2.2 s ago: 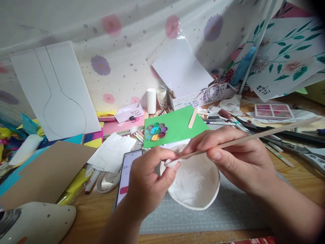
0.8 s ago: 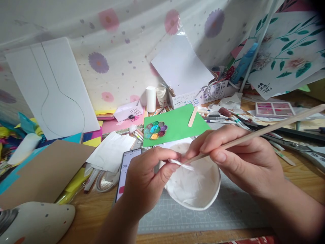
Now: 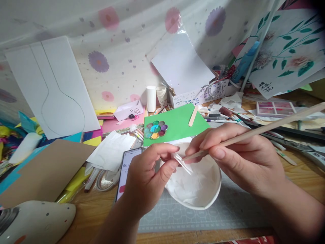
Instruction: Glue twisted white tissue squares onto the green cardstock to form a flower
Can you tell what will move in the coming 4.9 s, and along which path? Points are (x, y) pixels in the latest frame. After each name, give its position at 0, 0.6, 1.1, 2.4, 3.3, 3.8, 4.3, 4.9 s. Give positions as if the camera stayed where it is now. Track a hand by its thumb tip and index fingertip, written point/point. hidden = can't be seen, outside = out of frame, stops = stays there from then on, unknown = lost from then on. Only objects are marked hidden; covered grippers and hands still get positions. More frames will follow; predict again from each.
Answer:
long wooden stir stick: (252, 134) (251, 134) (249, 134) (247, 137) (245, 137) (245, 142) (257, 111) (242, 130)
small stack of white tissue squares: (182, 163) (180, 161) (180, 161) (181, 163) (181, 166) (179, 163) (173, 154) (174, 149)
thin white tissue square: hidden hidden hidden hidden hidden hidden (190, 145) (199, 169)
left hand: (173, 160)/(177, 152) (171, 158)/(175, 163) (175, 160)/(177, 164) (175, 161)/(178, 168) (174, 161)/(176, 174) (175, 163)/(177, 171) (166, 154)/(170, 163) (168, 152)/(169, 162)
right hand: (210, 152)/(202, 153) (208, 153)/(201, 153) (207, 152)/(198, 153) (206, 156)/(199, 153) (206, 156)/(199, 155) (200, 160)/(196, 161) (228, 121)/(228, 122) (210, 157)/(205, 163)

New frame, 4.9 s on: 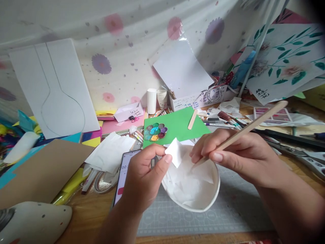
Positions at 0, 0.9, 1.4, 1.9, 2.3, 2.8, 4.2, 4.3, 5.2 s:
long wooden stir stick: (240, 135) (238, 137) (237, 137) (236, 141) (235, 139) (235, 139) (236, 139) (236, 138) (239, 139)
small stack of white tissue squares: (175, 152) (180, 164) (180, 165) (179, 168) (181, 169) stops
left hand: (168, 154)/(170, 164) (174, 158)/(177, 168) (176, 161)/(177, 170) (177, 164)/(176, 170) (177, 159)/(176, 171) (175, 160)/(174, 172) (179, 160)/(176, 171) (177, 161)/(176, 172) (177, 163)/(176, 171)
right hand: (210, 160)/(204, 165) (203, 153)/(198, 154) (207, 155)/(199, 154) (201, 159)/(195, 161) (205, 157)/(197, 156) stops

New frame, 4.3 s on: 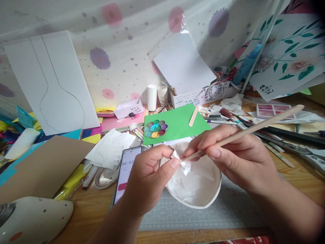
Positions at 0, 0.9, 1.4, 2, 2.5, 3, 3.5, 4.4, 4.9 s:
long wooden stir stick: (242, 134) (246, 135) (253, 136) (245, 133) (245, 133) (246, 133) (254, 142) (264, 109) (248, 126)
small stack of white tissue squares: (182, 164) (182, 163) (182, 159) (183, 162) (182, 161) (182, 161) (180, 158) (174, 150) (171, 146)
thin white tissue square: hidden hidden hidden hidden hidden hidden hidden (192, 142) (199, 167)
left hand: (178, 158)/(177, 168) (177, 160)/(177, 168) (178, 157)/(179, 163) (179, 159)/(180, 163) (181, 160)/(181, 164) (179, 160)/(178, 165) (178, 158)/(179, 165) (168, 153)/(171, 157) (164, 151)/(166, 157)
right hand: (207, 152)/(200, 154) (207, 154)/(200, 155) (207, 153)/(200, 154) (211, 151)/(203, 152) (208, 149)/(202, 152) (210, 152)/(205, 149) (204, 154)/(197, 156) (225, 120)/(224, 119) (215, 151)/(210, 155)

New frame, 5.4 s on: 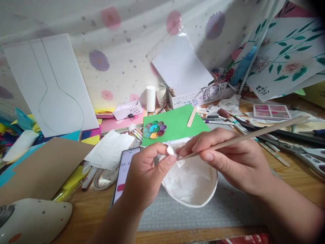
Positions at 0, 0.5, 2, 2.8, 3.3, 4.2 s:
small stack of white tissue squares: (175, 155) (177, 160) (176, 159) (176, 157) (177, 160) (179, 164)
left hand: (174, 155)/(174, 161) (174, 157)/(174, 162) (173, 154)/(170, 163) (169, 158)/(172, 160) (171, 159)/(176, 168) (171, 157)/(174, 167)
right hand: (197, 157)/(192, 158) (203, 151)/(198, 152) (203, 151)/(198, 151) (200, 154)/(195, 155) (196, 159)/(190, 160) (202, 156)/(197, 156)

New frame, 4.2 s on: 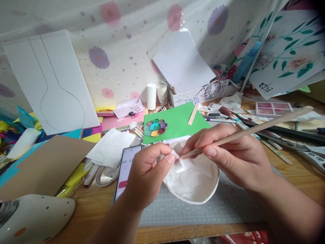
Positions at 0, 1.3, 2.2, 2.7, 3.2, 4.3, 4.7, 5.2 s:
long wooden stir stick: (246, 133) (251, 139) (252, 139) (250, 137) (252, 138) (250, 132) (252, 129) (254, 113)
small stack of white tissue squares: (180, 161) (179, 161) (179, 161) (179, 162) (180, 161) (178, 154) (177, 155) (174, 152)
left hand: (172, 154)/(175, 164) (173, 156)/(174, 166) (172, 156)/(176, 165) (173, 156)/(173, 167) (176, 156)/(177, 164) (171, 154)/(175, 161) (170, 154)/(174, 162) (165, 152)/(168, 159)
right hand: (204, 153)/(199, 153) (203, 157)/(198, 156) (199, 158)/(192, 158) (199, 157)/(194, 159) (201, 156)/(196, 156) (203, 149)/(197, 147) (201, 144)/(195, 147) (216, 130)/(211, 129)

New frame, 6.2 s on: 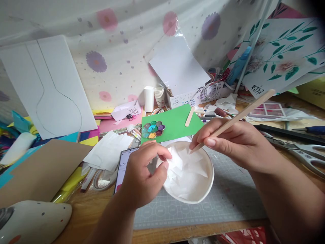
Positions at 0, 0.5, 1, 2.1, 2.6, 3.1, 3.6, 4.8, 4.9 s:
long wooden stir stick: (233, 121) (211, 135) (242, 133) (240, 135) (240, 136) (236, 132) (229, 129) (230, 135) (230, 135)
small stack of white tissue squares: (173, 160) (168, 150) (176, 161) (177, 159) (176, 158) (176, 158) (178, 159) (176, 159) (176, 160)
thin white tissue square: (194, 161) (193, 169) hidden hidden hidden hidden hidden hidden hidden
left hand: (164, 160)/(171, 162) (157, 157)/(164, 151) (169, 157)/(172, 156) (172, 158)/(171, 159) (171, 155)/(172, 156) (171, 155)/(171, 159) (177, 160)/(174, 160) (170, 157)/(171, 162) (170, 157)/(171, 163)
right hand: (204, 143)/(199, 146) (192, 153)/(190, 157) (204, 155)/(196, 155) (199, 153)/(192, 152) (195, 154)/(189, 154) (198, 148)/(192, 149) (200, 145)/(196, 143) (195, 152)/(190, 152) (195, 152)/(190, 152)

